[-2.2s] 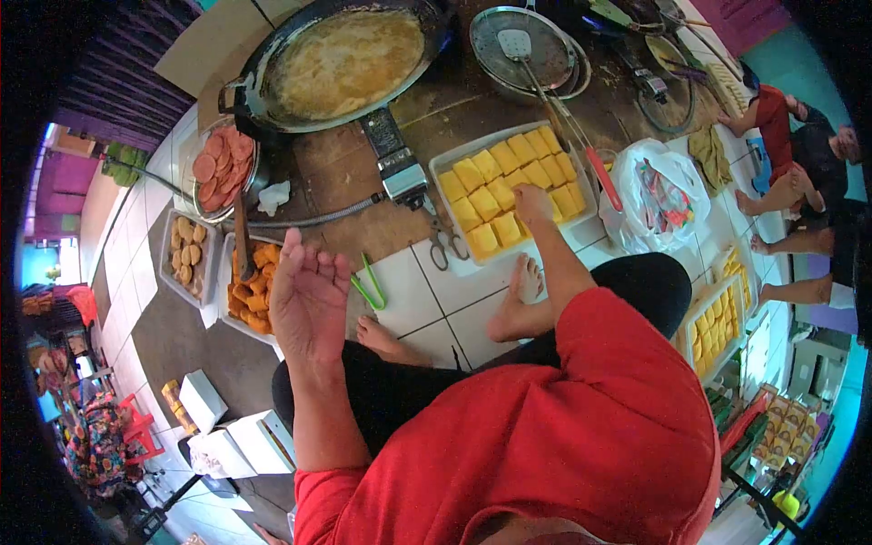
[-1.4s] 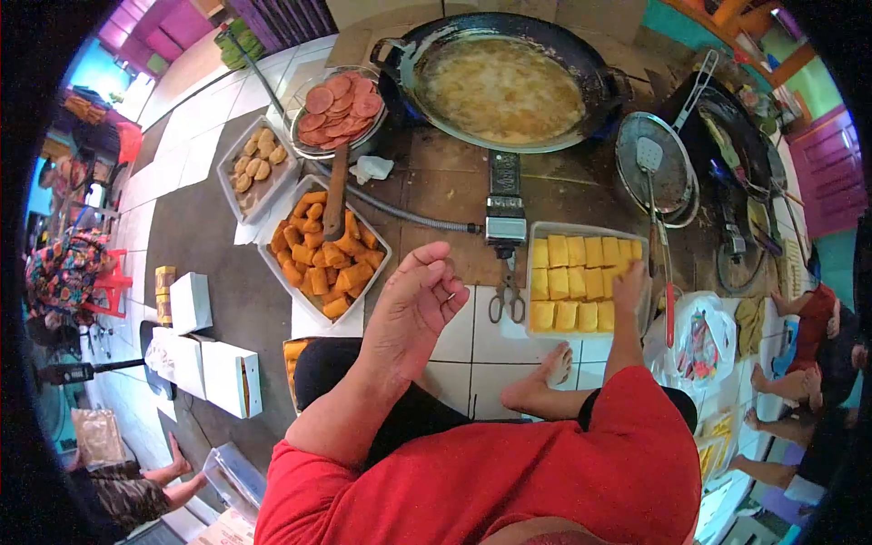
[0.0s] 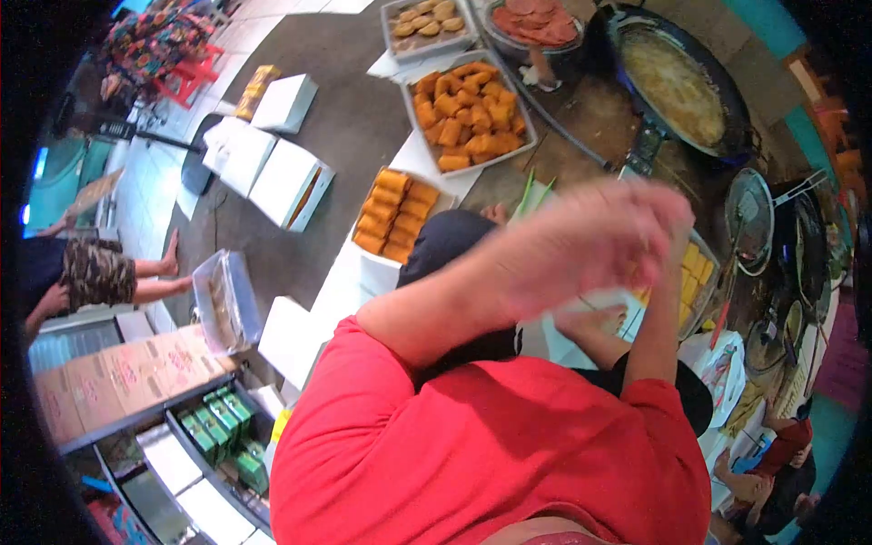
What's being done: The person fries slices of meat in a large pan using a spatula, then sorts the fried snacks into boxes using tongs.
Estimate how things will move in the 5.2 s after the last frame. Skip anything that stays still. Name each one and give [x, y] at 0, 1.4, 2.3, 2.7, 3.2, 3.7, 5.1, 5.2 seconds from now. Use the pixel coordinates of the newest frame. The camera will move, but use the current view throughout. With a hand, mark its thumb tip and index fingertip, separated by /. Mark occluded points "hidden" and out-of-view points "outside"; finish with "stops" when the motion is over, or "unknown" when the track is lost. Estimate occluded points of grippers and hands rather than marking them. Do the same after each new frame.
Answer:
green plastic tongs: [531, 199] [531, 199] [531, 199] [531, 199] [537, 190] [451, 141] [448, 134] [445, 136]
left hand: [642, 222]/[670, 215] [499, 286]/[503, 296] [332, 361]/[337, 351] [205, 389]/[199, 372] [241, 290]/[246, 267] [239, 249]/[246, 229] [229, 264]/[240, 244] [230, 265]/[242, 244]
right hand: [650, 192]/[655, 191] [700, 453]/[708, 453] [675, 390]/[669, 382] [586, 201]/[583, 188] [519, 199]/[550, 202] [450, 144]/[472, 146] [449, 134]/[459, 149] [446, 133]/[455, 147]

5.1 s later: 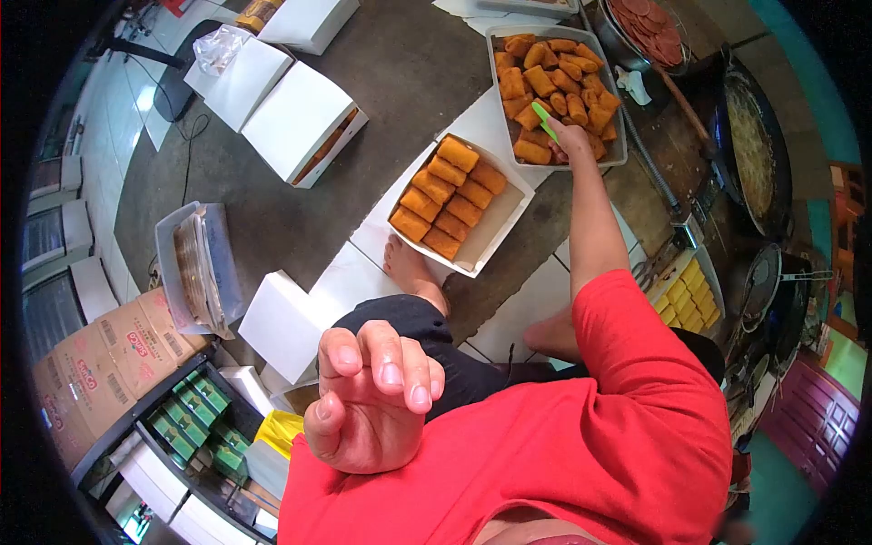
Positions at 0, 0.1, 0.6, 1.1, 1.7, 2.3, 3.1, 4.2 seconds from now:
green plastic tongs: [545, 120] [539, 121] [494, 231] [483, 247] [539, 149] [533, 190] [455, 252] [454, 256]
fried golden snack roll: [531, 116] [529, 115] [485, 226] [472, 256] stops
fried golden snack roll: [531, 151] [531, 151] [531, 151] [531, 151] [533, 153] [504, 181] [444, 243] [443, 248]
left hand: [316, 407]/[345, 366] [325, 412]/[354, 370] [298, 455]/[314, 414] [328, 460]/[343, 431] [403, 410]/[442, 373] [348, 440]/[382, 403] [286, 452]/[290, 418] [293, 457]/[306, 421]
right hand: [546, 120]/[550, 141] [542, 118]/[545, 136] [503, 236]/[508, 243] [491, 256]/[505, 242] [550, 154]/[553, 141] [544, 190]/[537, 194] [464, 266]/[477, 248] [462, 271]/[476, 254]

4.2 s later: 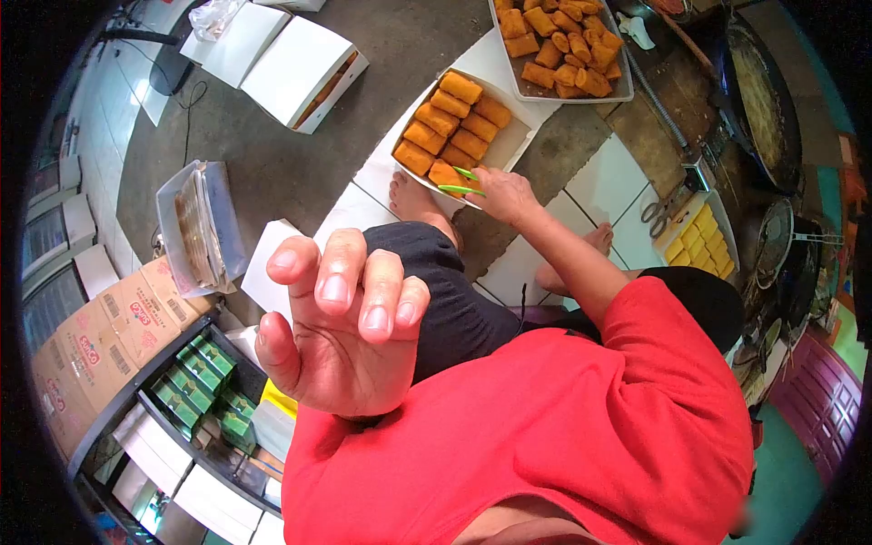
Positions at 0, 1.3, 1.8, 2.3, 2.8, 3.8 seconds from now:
green plastic tongs: [461, 183] [546, 66] [511, 145] [522, 112] [517, 29] [471, 165]
fried golden snack roll: [538, 75] [531, 66] [500, 150] stops
fried golden snack roll: [512, 23] [512, 23] [512, 23] [512, 23] [508, 21] [457, 159]
left hand: [250, 331]/[267, 262] [303, 279]/[325, 203] [273, 316]/[303, 241] [256, 322]/[270, 251] [311, 235]/[369, 169] [248, 328]/[273, 255]
right hand: [469, 198]/[483, 181] [559, 71]/[560, 75] [519, 151]/[541, 159] [531, 121]/[542, 107] [524, 33]/[535, 31] [481, 183]/[491, 161]

